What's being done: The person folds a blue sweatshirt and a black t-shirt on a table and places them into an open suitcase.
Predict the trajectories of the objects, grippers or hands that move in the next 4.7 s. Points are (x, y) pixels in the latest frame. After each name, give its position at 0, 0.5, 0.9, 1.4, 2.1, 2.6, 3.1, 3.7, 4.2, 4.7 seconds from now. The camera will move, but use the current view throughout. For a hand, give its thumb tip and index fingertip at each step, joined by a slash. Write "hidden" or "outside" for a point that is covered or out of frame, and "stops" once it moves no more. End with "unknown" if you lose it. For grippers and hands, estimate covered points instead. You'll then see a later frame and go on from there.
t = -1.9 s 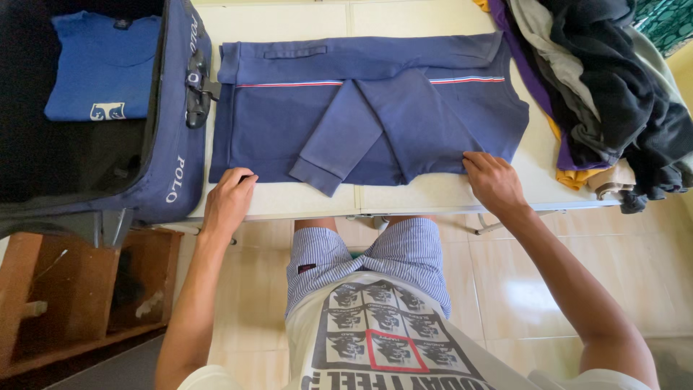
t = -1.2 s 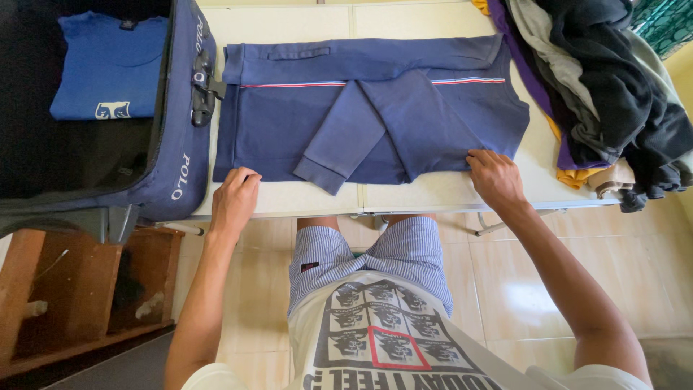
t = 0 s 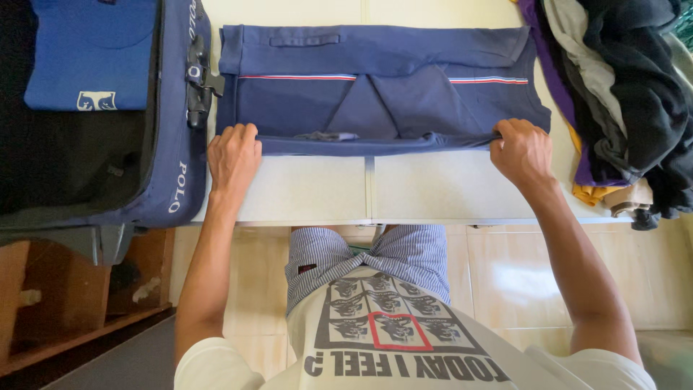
navy blue sweatshirt: (381, 92) (378, 82) (376, 78) (379, 76) (380, 78) (377, 92) (378, 101) stops
left hand: (253, 138)/(252, 137) (255, 84)/(254, 80) (258, 71)/(261, 67) (275, 74)/(278, 73) (304, 103)/(296, 80) (301, 122)/(294, 97) (303, 133)/(294, 107) stops
right hand: (502, 138)/(498, 135) (495, 93)/(499, 95) (484, 82)/(489, 85) (483, 83)/(481, 70) (416, 111)/(424, 78) (416, 130)/(423, 93) (420, 142)/(428, 104) (360, 142)/(368, 102) (340, 148)/(347, 103) (433, 135)/(446, 89)

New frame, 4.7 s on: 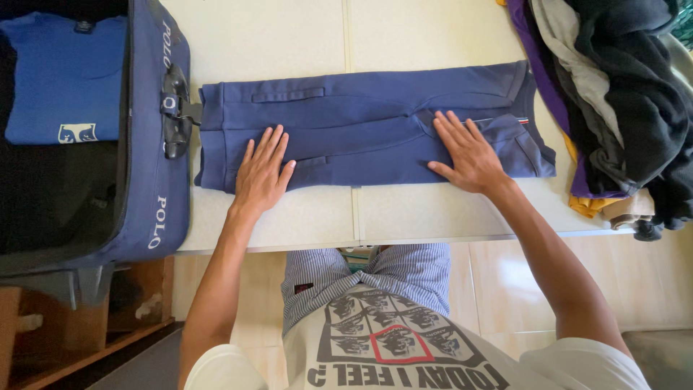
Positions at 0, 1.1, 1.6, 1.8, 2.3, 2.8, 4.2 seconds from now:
left hand: (292, 162)/(283, 133) (418, 154)/(412, 114) (328, 147)/(323, 119) (296, 148)/(289, 118) (288, 149)/(280, 120) (284, 152)/(277, 123) (333, 127)/(314, 84)
right hand: (427, 164)/(439, 117) (481, 157)/(503, 119) (483, 157)/(503, 121) (485, 161)/(503, 125) (332, 146)/(337, 104) (448, 120)/(471, 87) (474, 113)/(499, 90)

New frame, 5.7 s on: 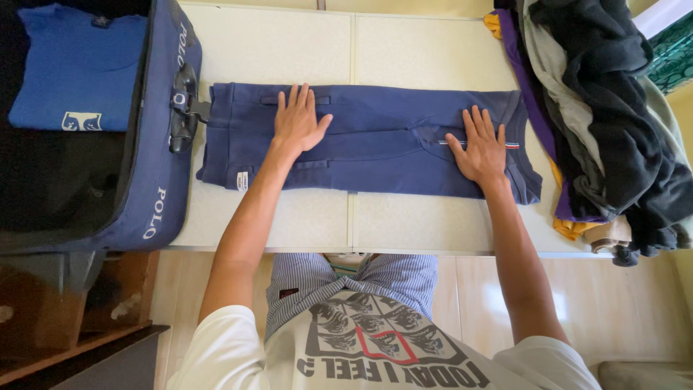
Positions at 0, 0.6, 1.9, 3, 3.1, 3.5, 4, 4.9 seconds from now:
navy blue sweatshirt: (368, 139) (370, 135) (367, 137) (367, 145) (367, 145) (368, 153) stops
left hand: (331, 116)/(309, 88) (433, 172)/(427, 130) (309, 158)/(301, 127) (299, 165)/(286, 134) (283, 164)/(271, 136) (235, 163)/(197, 139) (227, 152)/(184, 135) (240, 148)/(240, 121)
right hand: (448, 136)/(468, 109) (454, 132)/(472, 107) (366, 171)/(372, 136) (438, 165)/(456, 136) (419, 158)/(433, 129) (320, 144)/(321, 126) (243, 142)/(243, 131) (251, 106)/(251, 120)

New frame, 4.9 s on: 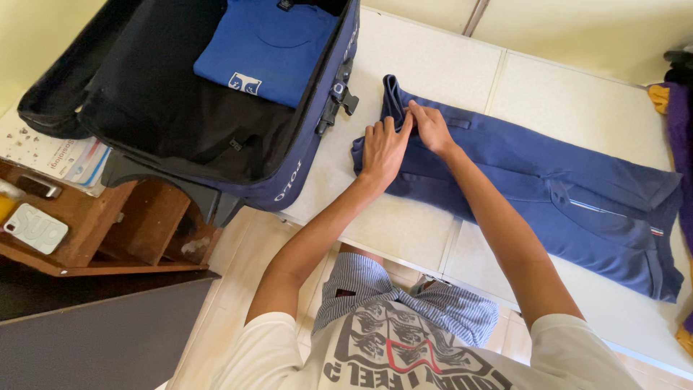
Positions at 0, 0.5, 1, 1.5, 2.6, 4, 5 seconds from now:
navy blue sweatshirt: (514, 182) (518, 183) (532, 181) (555, 182) (555, 177) (545, 168) (558, 181)
left hand: (396, 136)/(407, 112) (404, 147)/(406, 133) (409, 171)/(408, 126) (479, 183)/(496, 150) (470, 178)/(465, 144) (425, 183)/(422, 178) (453, 162)/(451, 130)
right hand: (413, 102)/(403, 115) (398, 117)/(407, 123) (430, 118)/(428, 121) (510, 121)/(503, 120) (511, 120)/(532, 107) (471, 136)/(470, 109) (488, 194)/(505, 167)

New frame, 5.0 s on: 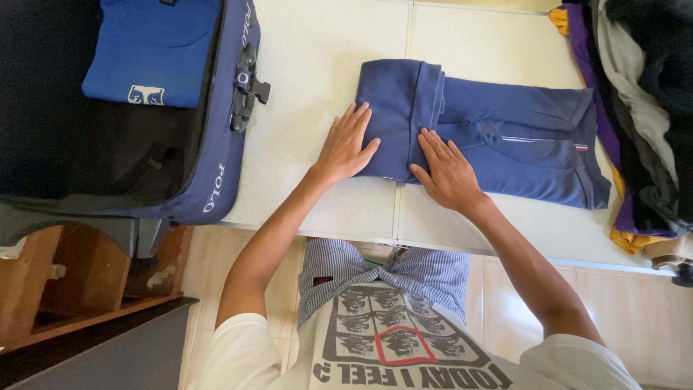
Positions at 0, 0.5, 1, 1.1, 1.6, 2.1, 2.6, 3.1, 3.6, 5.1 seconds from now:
navy blue sweatshirt: (479, 136) (468, 132) (471, 131) (471, 129) (471, 131) (472, 132) (472, 129) (474, 127) (474, 128) (423, 125)
left hand: (375, 142)/(365, 109) (393, 133)/(373, 91) (387, 121)/(372, 89) (384, 119)/(373, 89) (382, 121)/(372, 89) (381, 122)/(372, 90) (408, 137)/(403, 106) (401, 160)/(396, 125) (372, 156)/(354, 120) (328, 143)/(309, 127)
right hand: (413, 167)/(424, 136) (388, 106)/(391, 81) (399, 67)/(417, 45) (396, 78)/(416, 50) (418, 128)/(433, 98) (392, 149)/(401, 115) (419, 153)/(425, 122) (419, 151)/(427, 121) (420, 151)/(427, 121) (376, 147)/(379, 124)

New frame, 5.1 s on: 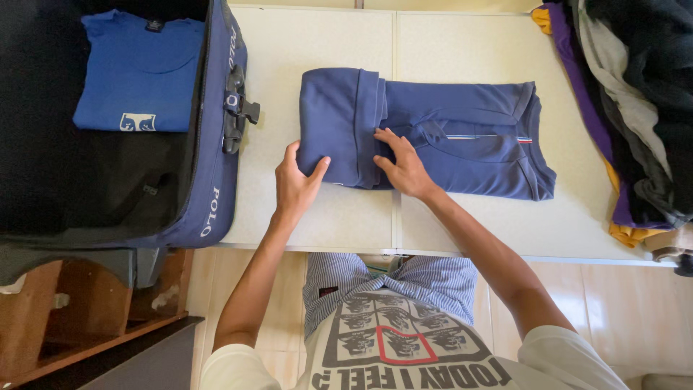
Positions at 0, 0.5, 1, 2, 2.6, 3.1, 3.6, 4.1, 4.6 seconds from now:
navy blue sweatshirt: (422, 135) (459, 127) (478, 115) (508, 124) (473, 114) (427, 108) stops
left hand: (328, 159)/(307, 142) (422, 156)/(418, 117) (433, 182)/(433, 132) (483, 171)/(518, 149) (405, 157)/(445, 132) (369, 165)/(367, 120) (360, 166)/(368, 122) (365, 163)/(377, 120) (396, 123)/(387, 84)
right hand: (376, 159)/(377, 135) (424, 88)/(425, 79) (469, 99)/(474, 82) (548, 123)/(566, 112) (516, 111)/(514, 108) (448, 108)/(464, 103) (471, 103)/(494, 78) (467, 115)/(475, 99) (451, 93)/(477, 59)

